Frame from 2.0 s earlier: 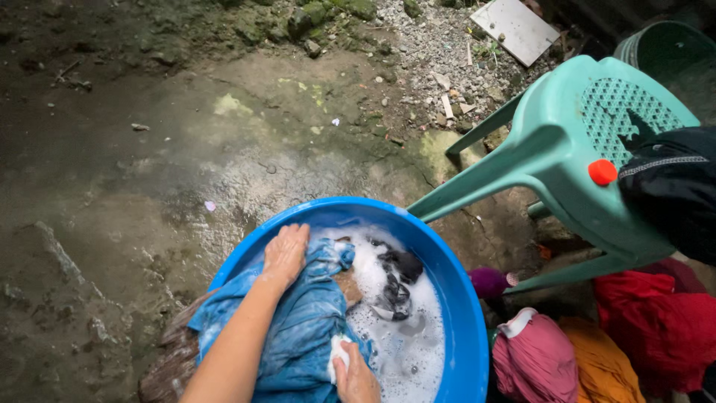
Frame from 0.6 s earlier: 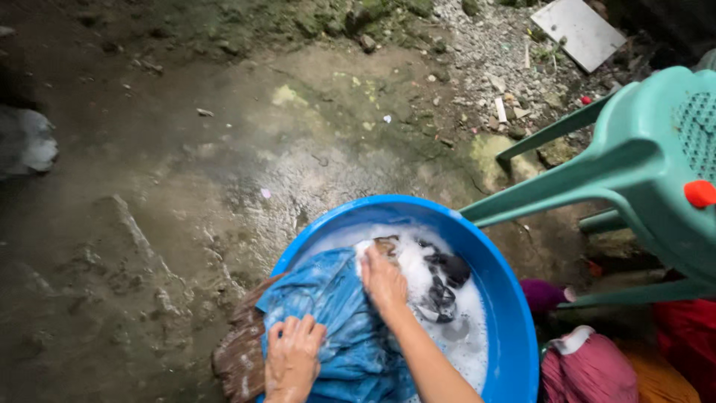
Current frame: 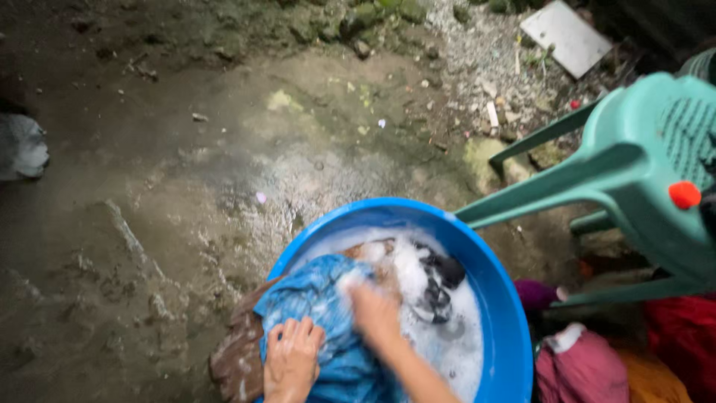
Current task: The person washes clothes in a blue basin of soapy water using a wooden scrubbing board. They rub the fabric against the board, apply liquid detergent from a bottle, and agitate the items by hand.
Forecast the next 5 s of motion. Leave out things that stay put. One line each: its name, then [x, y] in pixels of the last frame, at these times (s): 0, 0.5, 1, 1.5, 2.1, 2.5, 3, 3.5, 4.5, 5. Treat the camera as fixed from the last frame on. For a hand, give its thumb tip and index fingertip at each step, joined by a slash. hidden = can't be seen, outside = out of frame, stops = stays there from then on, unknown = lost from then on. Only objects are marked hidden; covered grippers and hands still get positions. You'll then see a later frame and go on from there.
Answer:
blue garment: [324, 319] [339, 333] [333, 337] [342, 320] [354, 307] [354, 303] [360, 338] [370, 352] [360, 334] [356, 335]
white soap bar: [351, 282] [399, 278] [389, 304] [415, 292] [292, 333] [302, 325] [450, 286] stops
left hand: [314, 346]/[318, 339] [322, 342]/[321, 332] [270, 326]/[278, 319] [297, 336]/[285, 322] [287, 354]/[279, 342] [289, 351]/[282, 347] [347, 304]/[355, 291] [351, 292]/[360, 295] [318, 271]/[313, 275] [376, 297]/[376, 288]
right hand: [354, 297]/[353, 294] [395, 280]/[403, 269] [387, 282]/[383, 276] [406, 283]/[420, 269] [321, 327]/[317, 316] [323, 330]/[324, 326] [383, 290]/[368, 270] [372, 268]/[365, 285] [442, 313]/[439, 302] [390, 298]/[387, 287]

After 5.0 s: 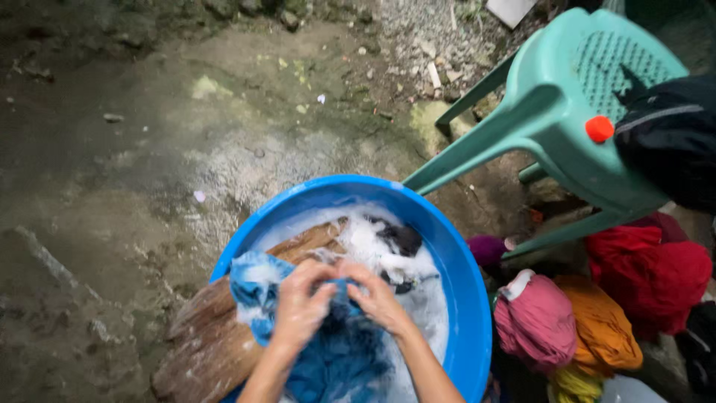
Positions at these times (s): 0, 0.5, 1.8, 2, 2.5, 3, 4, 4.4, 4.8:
blue garment: [313, 330] [296, 315] [341, 303] [333, 318] [340, 333] [340, 327] [325, 319] [323, 311] [344, 294]
left hand: [329, 287]/[328, 279] [305, 279]/[316, 287] [314, 274]/[317, 270] [318, 272]/[318, 265] [310, 284]/[320, 293] [297, 288]/[313, 294] [312, 273]/[306, 265] [314, 267]/[317, 274] [323, 273]/[337, 278]
right hand: [345, 287]/[341, 276] [324, 258]/[325, 276] [317, 293]/[323, 296] [332, 297]/[329, 258] [322, 249]/[326, 269] [309, 281]/[307, 291] [329, 293]/[339, 275] [324, 319]/[335, 288] [303, 289]/[312, 283]

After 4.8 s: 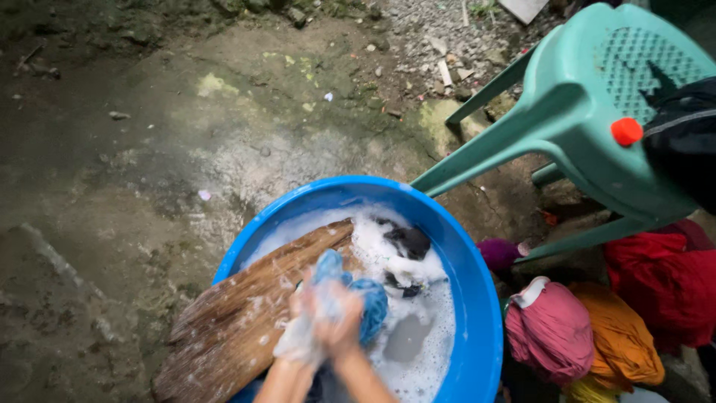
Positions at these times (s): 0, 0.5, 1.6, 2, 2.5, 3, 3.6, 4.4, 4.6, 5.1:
blue garment: [349, 300] [339, 318] [335, 329] [377, 343] [395, 317] [362, 292] [354, 293] [347, 297] [320, 290] [323, 286]
white soap bar: [408, 269] [408, 269] [408, 269] [408, 269] [408, 269] [408, 269] [261, 282] [271, 284] [321, 261] [365, 236]
left hand: [329, 277]/[343, 282] [322, 284]/[323, 273] [303, 253]/[292, 254] [358, 400]/[354, 363] [350, 302]/[354, 280] [301, 282]/[303, 269] [228, 348]/[220, 329] [228, 342]/[229, 323] [224, 340]/[224, 318] [224, 343]/[228, 317]
right hand: [308, 295]/[317, 288] [349, 305]/[355, 265] [409, 292]/[403, 302] [399, 282]/[406, 277] [456, 290]/[455, 298] [417, 301]/[432, 276] [276, 317]/[281, 304] [303, 282]/[307, 285] [334, 279]/[335, 280] [361, 248]/[359, 258]

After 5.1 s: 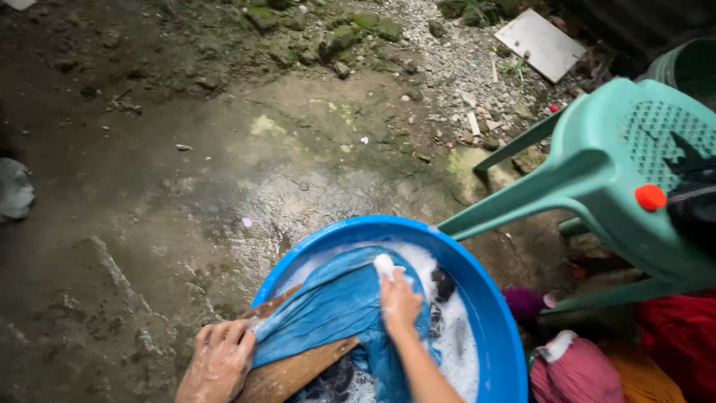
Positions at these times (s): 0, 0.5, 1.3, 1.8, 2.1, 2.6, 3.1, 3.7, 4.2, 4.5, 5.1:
blue garment: [341, 311] [338, 310] [453, 396] [340, 373] [350, 353] [322, 334] [321, 335] [329, 341] [311, 329] [340, 321] [318, 329]
white soap bar: [384, 266] [378, 295] [635, 386] [467, 281] [270, 356] [348, 295] [380, 273] [434, 354] [324, 268] [280, 325] [373, 268]
left hand: [245, 357]/[251, 332] [252, 346]/[256, 326] [395, 380]/[402, 352] [250, 342]/[241, 320] [268, 379]/[265, 346] [263, 360]/[262, 328] [261, 358]/[259, 322] [265, 368]/[252, 354] [242, 356]/[230, 321] [251, 355]/[241, 321] [246, 354]/[233, 320]
right hand: [379, 277]/[377, 287] [383, 313]/[393, 295] [665, 400]/[633, 332] [479, 300]/[477, 277] [296, 364]/[286, 348] [354, 307]/[356, 305] [373, 290]/[373, 291] [423, 358]/[430, 357] [330, 288]/[330, 284] [296, 339]/[298, 336] [367, 285]/[359, 287]

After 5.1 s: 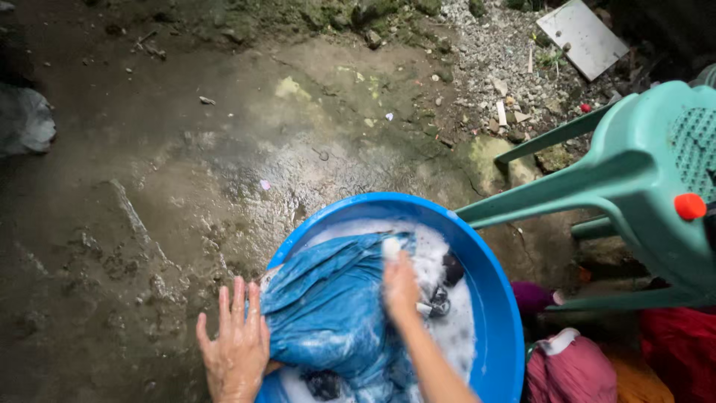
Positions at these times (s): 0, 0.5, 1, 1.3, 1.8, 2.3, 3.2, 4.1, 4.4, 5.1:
blue garment: [333, 305] [332, 310] [354, 311] [346, 335] [358, 318] [355, 321] [387, 357] [402, 361] [370, 333] [398, 380]
white soap bar: [392, 250] [345, 270] [289, 317] [454, 309] hidden hidden hidden hidden hidden hidden
white scrub brush: hidden hidden hidden hidden [435, 351] [419, 351] outside stops
left hand: [261, 320]/[251, 286] [265, 321]/[255, 282] [264, 321]/[252, 286] [301, 325]/[309, 299] [338, 287]/[341, 281] [343, 289]/[343, 278] [323, 308]/[337, 309] [372, 331]/[360, 330] [306, 287]/[324, 282] [387, 333]/[368, 320]
right hand: [384, 266]/[375, 266] [348, 286]/[345, 285] [306, 330]/[306, 316] [437, 324]/[442, 319] [447, 339]/[455, 338] [425, 338]/[434, 337] [420, 358]/[410, 309] [405, 334]/[437, 286] [399, 363]/[409, 335] [406, 353]/[415, 336]

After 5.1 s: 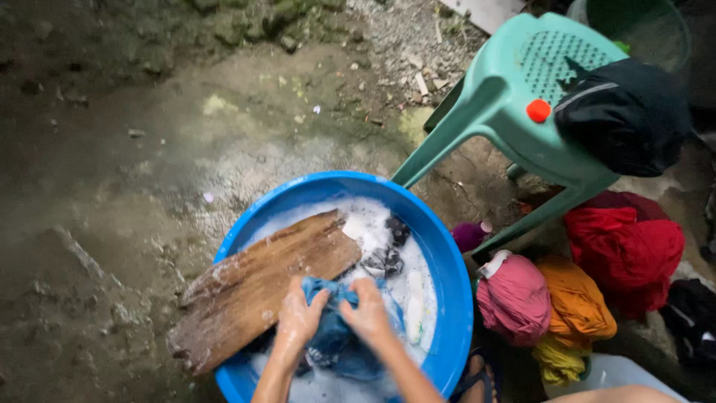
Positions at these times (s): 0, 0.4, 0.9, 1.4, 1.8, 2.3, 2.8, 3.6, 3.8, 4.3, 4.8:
blue garment: [341, 327] [342, 311] [373, 314] [346, 318] [361, 311] [374, 306] [358, 302] [367, 314] [366, 315] [337, 298] [325, 295]
left hand: [326, 290]/[309, 285] [307, 274]/[318, 276] [321, 286]/[333, 306] [281, 242]/[299, 248] [351, 271]/[359, 272] [384, 319]/[378, 299] [302, 270]/[321, 261] [360, 322]/[353, 285] [366, 309]/[365, 295] [323, 272]/[334, 266] [315, 260]/[330, 269]
right hand: [341, 300]/[348, 285] [354, 284]/[347, 281] [340, 299]/[336, 299] [381, 306]/[375, 281] [365, 281]/[368, 267] [377, 281]/[381, 282] [401, 298]/[400, 277] [366, 297]/[380, 291] [364, 303]/[378, 294] [337, 282]/[334, 276] [329, 287]/[336, 293]

